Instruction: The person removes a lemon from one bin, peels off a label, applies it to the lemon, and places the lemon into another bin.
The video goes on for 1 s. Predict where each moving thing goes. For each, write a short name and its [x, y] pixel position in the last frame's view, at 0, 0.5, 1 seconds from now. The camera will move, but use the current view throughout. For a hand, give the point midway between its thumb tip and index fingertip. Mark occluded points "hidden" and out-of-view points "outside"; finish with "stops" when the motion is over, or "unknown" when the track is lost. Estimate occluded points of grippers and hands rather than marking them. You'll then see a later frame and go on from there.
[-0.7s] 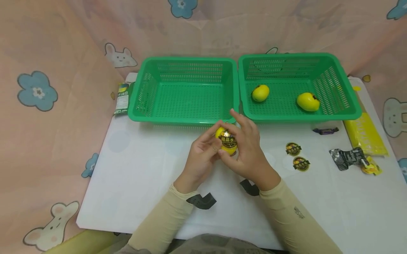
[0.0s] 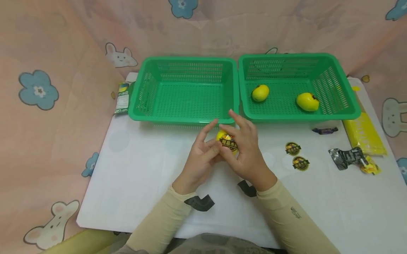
right hand: [222, 136] [228, 131] [235, 130]

